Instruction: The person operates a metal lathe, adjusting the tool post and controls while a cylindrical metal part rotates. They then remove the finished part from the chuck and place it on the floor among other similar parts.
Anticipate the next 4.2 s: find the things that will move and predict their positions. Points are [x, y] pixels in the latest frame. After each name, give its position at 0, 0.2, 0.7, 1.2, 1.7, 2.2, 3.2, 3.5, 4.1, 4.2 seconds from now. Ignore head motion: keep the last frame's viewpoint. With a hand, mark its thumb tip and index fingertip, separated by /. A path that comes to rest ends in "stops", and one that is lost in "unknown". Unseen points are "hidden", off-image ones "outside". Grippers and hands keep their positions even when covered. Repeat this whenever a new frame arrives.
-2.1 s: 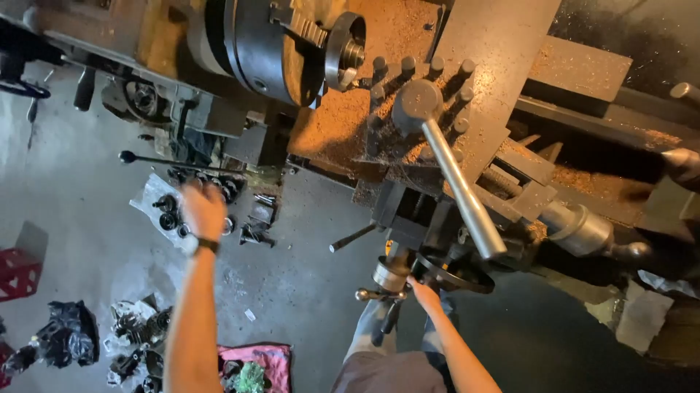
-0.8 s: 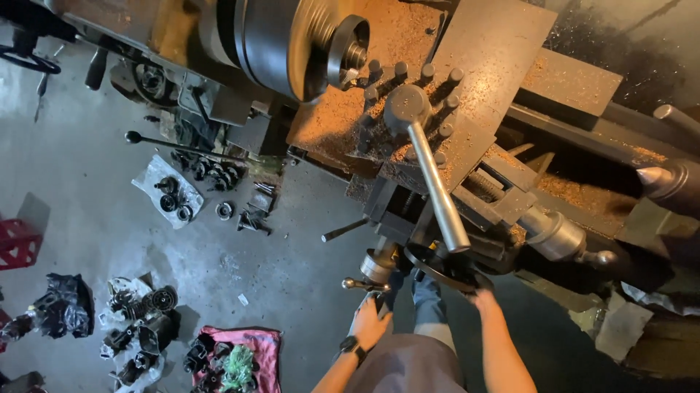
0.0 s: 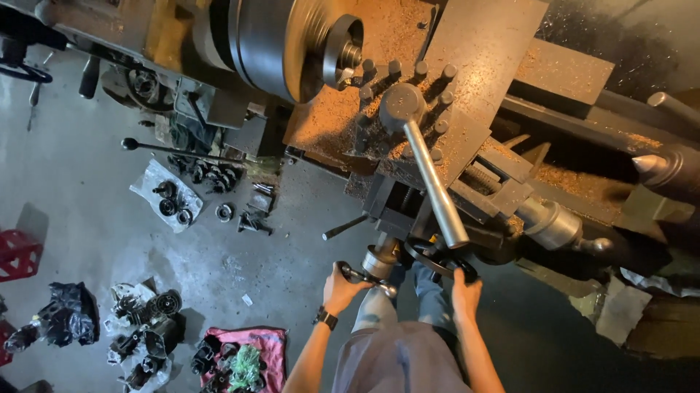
left hand: [377, 286]/[347, 271] [373, 285]/[348, 282] [374, 286]/[362, 276] [371, 287]/[360, 280] [428, 288]/[411, 271] [422, 251]/[411, 250] [413, 247]/[403, 243] [414, 257]/[408, 254] [423, 252]/[407, 249] [415, 251]/[409, 248]
right hand: [455, 270]/[473, 279] [458, 270]/[478, 278] [466, 265]/[474, 270] [462, 281]/[473, 279] [448, 279]/[456, 281] [442, 280]/[452, 277] [460, 285]/[478, 281] [447, 280]/[457, 279] [458, 281]/[471, 271] [459, 283]/[474, 273]

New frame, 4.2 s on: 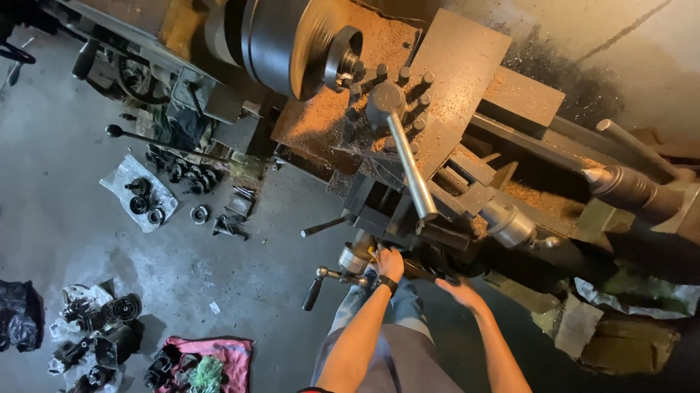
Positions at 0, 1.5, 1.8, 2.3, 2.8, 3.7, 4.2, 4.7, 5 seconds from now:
black carriage handwheel: [416, 264] [390, 260] [397, 258] [399, 257] [403, 257] [412, 259] stops
left hand: [390, 249]/[384, 247] [370, 266]/[375, 262] [342, 260]/[345, 258] [325, 261]/[327, 256] [347, 279]/[324, 257] [362, 270]/[351, 256] [403, 272]/[400, 259] [413, 273]/[408, 264] [425, 279]/[418, 270]
right hand: [429, 280]/[443, 274] [393, 264]/[413, 277] [394, 264]/[412, 277] [390, 264]/[411, 275] [390, 261]/[411, 274] [439, 274]/[448, 277] [440, 273]/[440, 273] [444, 259]/[440, 260] [438, 269]/[439, 276]

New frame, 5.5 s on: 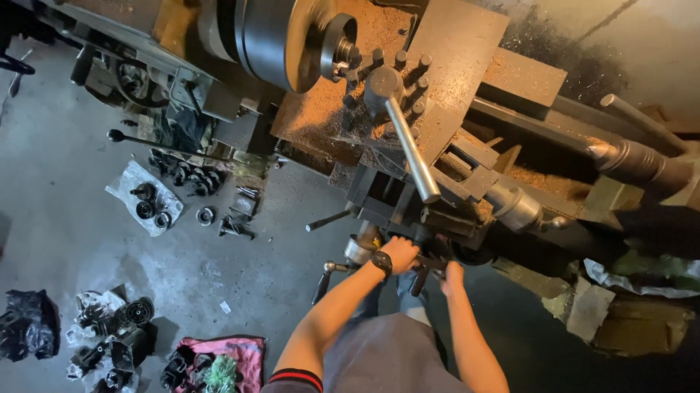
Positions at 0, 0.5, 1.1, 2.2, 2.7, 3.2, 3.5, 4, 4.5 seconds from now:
left hand: [417, 264]/[413, 253] [424, 265]/[419, 257] [434, 266]/[432, 260] [436, 266]/[431, 264] [418, 260]/[402, 251] [432, 266]/[421, 254] [439, 268]/[432, 262] [428, 271]/[425, 264] [356, 269]/[332, 249]

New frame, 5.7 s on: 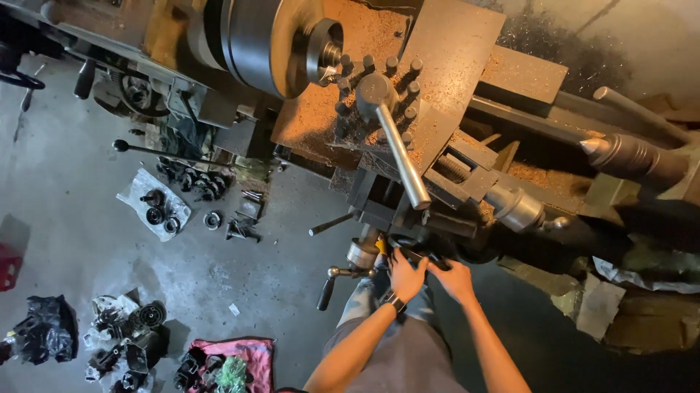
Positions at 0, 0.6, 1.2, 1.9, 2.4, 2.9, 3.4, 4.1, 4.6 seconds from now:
left hand: [426, 257]/[396, 246] [405, 241]/[398, 243] [426, 251]/[392, 241] [402, 240]/[395, 243] [426, 253]/[394, 244] [405, 240]/[395, 242] [414, 244]/[389, 238] [400, 235]/[387, 238] [406, 263]/[403, 249]
right hand: [423, 262]/[435, 271] [434, 268]/[448, 261] [422, 264]/[435, 274] [441, 273]/[445, 265] [420, 264]/[435, 271] [439, 271]/[453, 263] [420, 263]/[432, 269] [427, 267]/[435, 266] [415, 260]/[429, 262]

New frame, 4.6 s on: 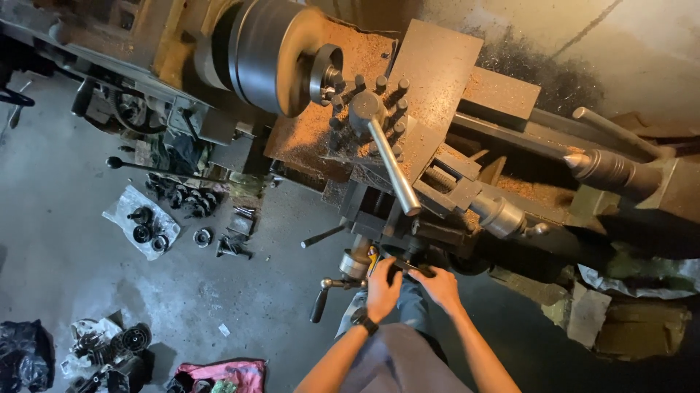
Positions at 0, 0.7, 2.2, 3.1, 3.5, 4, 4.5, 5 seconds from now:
black carriage handwheel: [407, 263] [405, 260] [412, 261] [415, 265] [417, 268] stops
left hand: [398, 273]/[395, 259] [347, 270]/[323, 254] [347, 285]/[339, 265] [412, 276]/[402, 264] [419, 278]/[413, 269] [429, 275]/[422, 272] [415, 279]/[407, 273] [425, 281]/[417, 272]
right hand: [407, 271]/[421, 273] [397, 265]/[415, 273] [438, 273]/[443, 272] [437, 269]/[436, 268] [447, 264]/[445, 269] [434, 276]/[437, 277] [437, 273]/[435, 266] [442, 272]/[440, 272]

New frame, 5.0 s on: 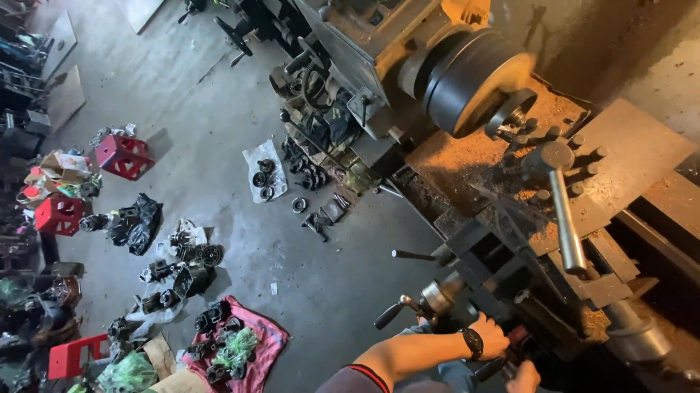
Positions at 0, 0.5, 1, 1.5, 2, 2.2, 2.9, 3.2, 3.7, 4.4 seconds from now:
left hand: [507, 357]/[500, 343] [511, 359]/[508, 347] [501, 348]/[493, 333] [506, 352]/[500, 344] [504, 353]/[503, 340] [493, 333]/[488, 322] [502, 349]/[493, 332] [508, 349]/[499, 339] [518, 356]/[511, 348] [481, 321]/[486, 315]
right hand: [523, 361]/[518, 360] [515, 353]/[522, 348] [524, 354]/[519, 351] [521, 351]/[521, 363] [513, 353]/[519, 365] [522, 355]/[524, 361] [529, 357]/[525, 366] [530, 353]/[525, 366] [532, 351]/[523, 354] [528, 350]/[524, 345]

